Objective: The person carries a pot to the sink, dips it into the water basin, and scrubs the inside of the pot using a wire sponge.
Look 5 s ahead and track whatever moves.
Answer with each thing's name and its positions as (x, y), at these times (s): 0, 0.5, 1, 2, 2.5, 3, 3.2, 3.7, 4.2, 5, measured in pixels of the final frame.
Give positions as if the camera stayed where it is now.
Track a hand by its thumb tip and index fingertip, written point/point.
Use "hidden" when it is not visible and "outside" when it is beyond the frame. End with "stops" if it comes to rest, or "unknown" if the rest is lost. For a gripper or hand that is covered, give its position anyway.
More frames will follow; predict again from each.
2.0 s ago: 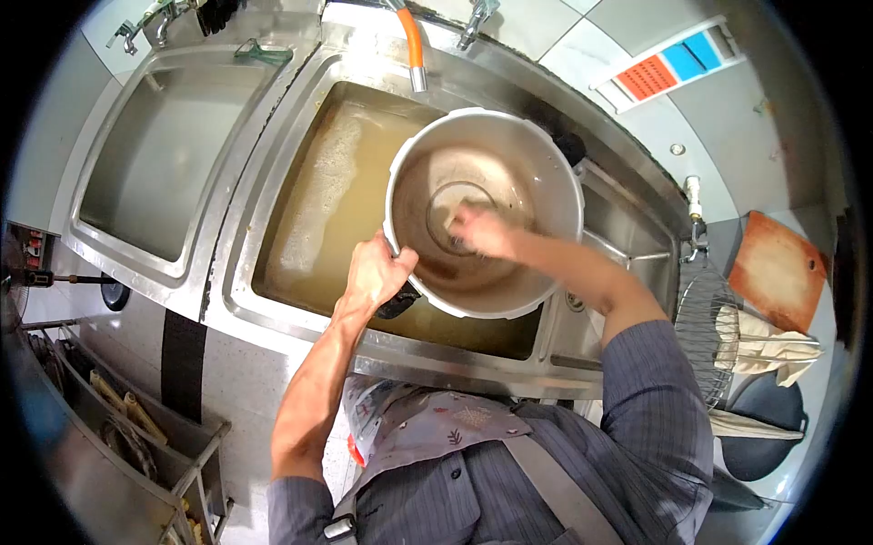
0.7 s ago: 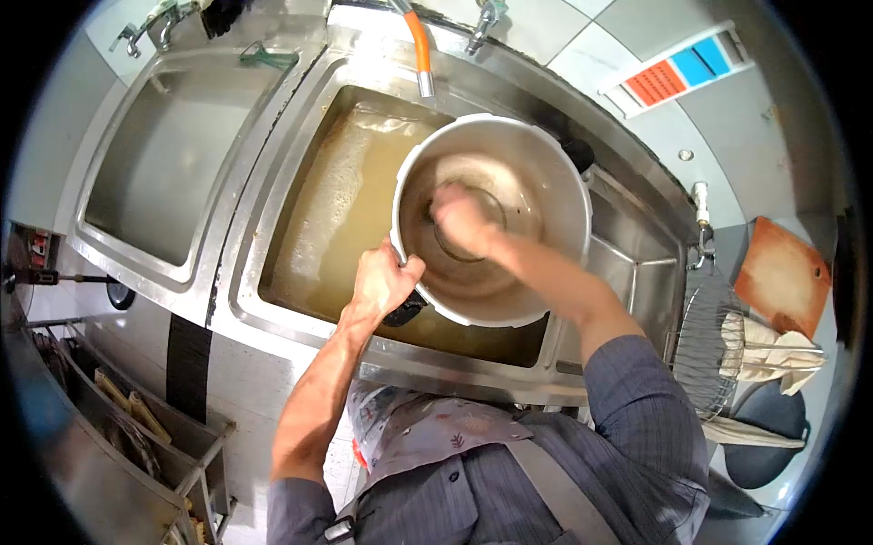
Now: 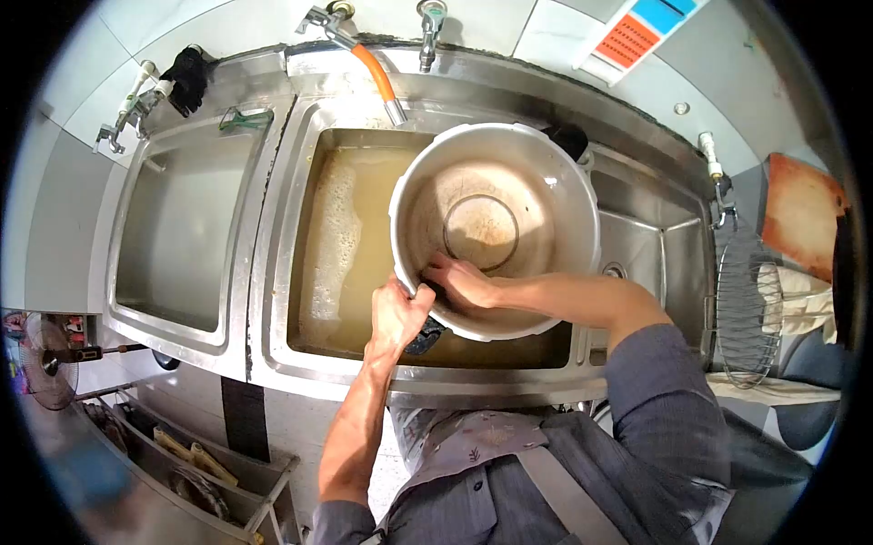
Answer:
steel wire sponge: (434, 279) (413, 241) (413, 226) (417, 207) (441, 178) (522, 292) (413, 233) (419, 266) (426, 275) (540, 276)
right hand: (427, 274)/(422, 264) (428, 232)/(425, 230) (431, 226)/(428, 220) (431, 192)/(431, 184) (449, 165)/(446, 171) (514, 277)/(516, 276) (416, 225)/(414, 230) (426, 265)/(420, 265) (433, 279)/(436, 281) (514, 259)/(510, 257)

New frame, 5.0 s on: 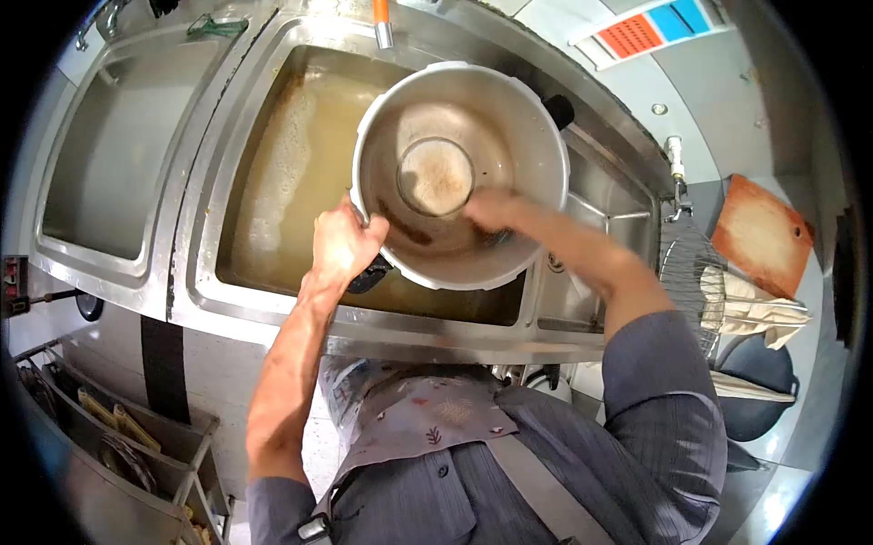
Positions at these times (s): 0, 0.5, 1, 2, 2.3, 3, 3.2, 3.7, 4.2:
steel wire sponge: (492, 233) hidden hidden hidden (469, 246) (490, 219) (494, 202) (501, 164) (478, 128)
right hand: (468, 212)/(463, 209) (486, 213)/(491, 212) (482, 206)/(484, 200) (495, 179)/(494, 171) (479, 253)/(473, 245) (511, 223)/(509, 220) (497, 194)/(492, 183) (486, 175)/(490, 170) (474, 127)/(471, 139)

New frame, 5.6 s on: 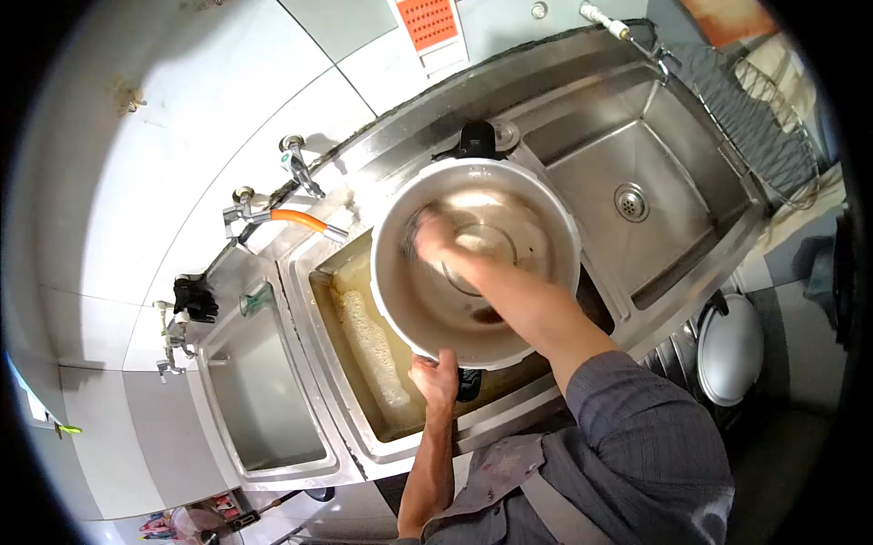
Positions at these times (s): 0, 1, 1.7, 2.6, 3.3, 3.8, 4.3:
large metal pot with black handles: (475, 263) (473, 261) (465, 258) (465, 283) (449, 275) (451, 280) (455, 290)
steel wire sponge: (415, 238) (454, 198) (411, 429) stops
left hand: (442, 349)/(437, 345) (436, 345)/(434, 341) (418, 334)/(413, 344) (438, 359)/(430, 352) (423, 358)/(417, 354) (409, 358)/(407, 351) (402, 360)/(398, 365)
right hand: (429, 223)/(426, 219) (447, 204)/(450, 201) (487, 175)/(496, 153) (537, 227)/(545, 223) (526, 261)/(530, 251) (525, 253)/(524, 246) (481, 304)/(456, 274)

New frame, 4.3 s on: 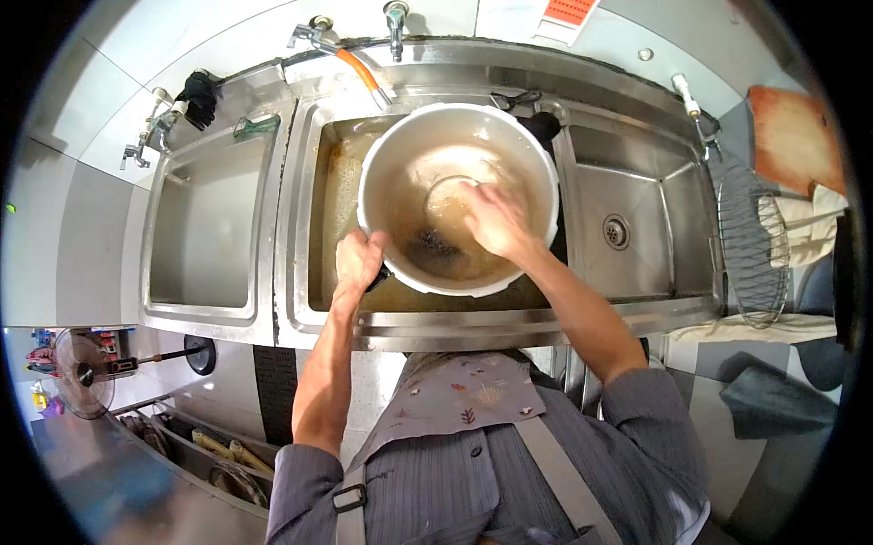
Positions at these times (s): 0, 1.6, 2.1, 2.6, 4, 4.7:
large metal pot with black handles: (458, 199) (481, 209) (480, 209) (475, 215) (484, 210) (482, 218)
steel wire sponge: (432, 247) (460, 246) (505, 203) hidden (404, 183) (468, 284)
left hand: (379, 235)/(368, 241) (399, 236)/(386, 240) (396, 227)/(383, 228) (391, 229)/(381, 232) (403, 243)/(389, 242) (401, 244)/(386, 240)
right hand: (475, 221)/(468, 186) (476, 240)/(480, 240) (521, 221)/(520, 217) (476, 184)/(474, 176) (428, 179)/(428, 172) (457, 274)/(460, 273)

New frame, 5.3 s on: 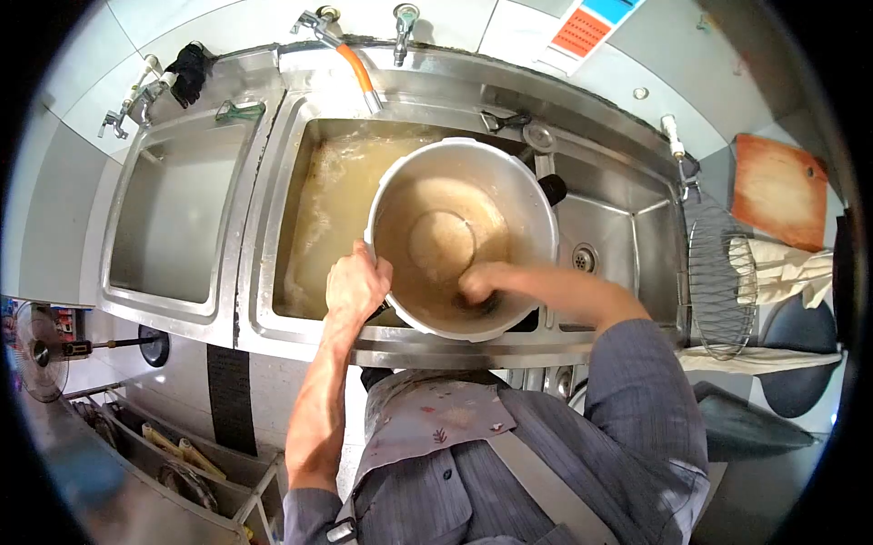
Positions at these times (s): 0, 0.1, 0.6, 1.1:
steel wire sponge: (472, 298) (426, 299) (481, 292) (453, 243)
right hand: (469, 288)/(470, 287) (421, 286)/(422, 285) (474, 274)/(474, 271) (462, 248)/(460, 233)

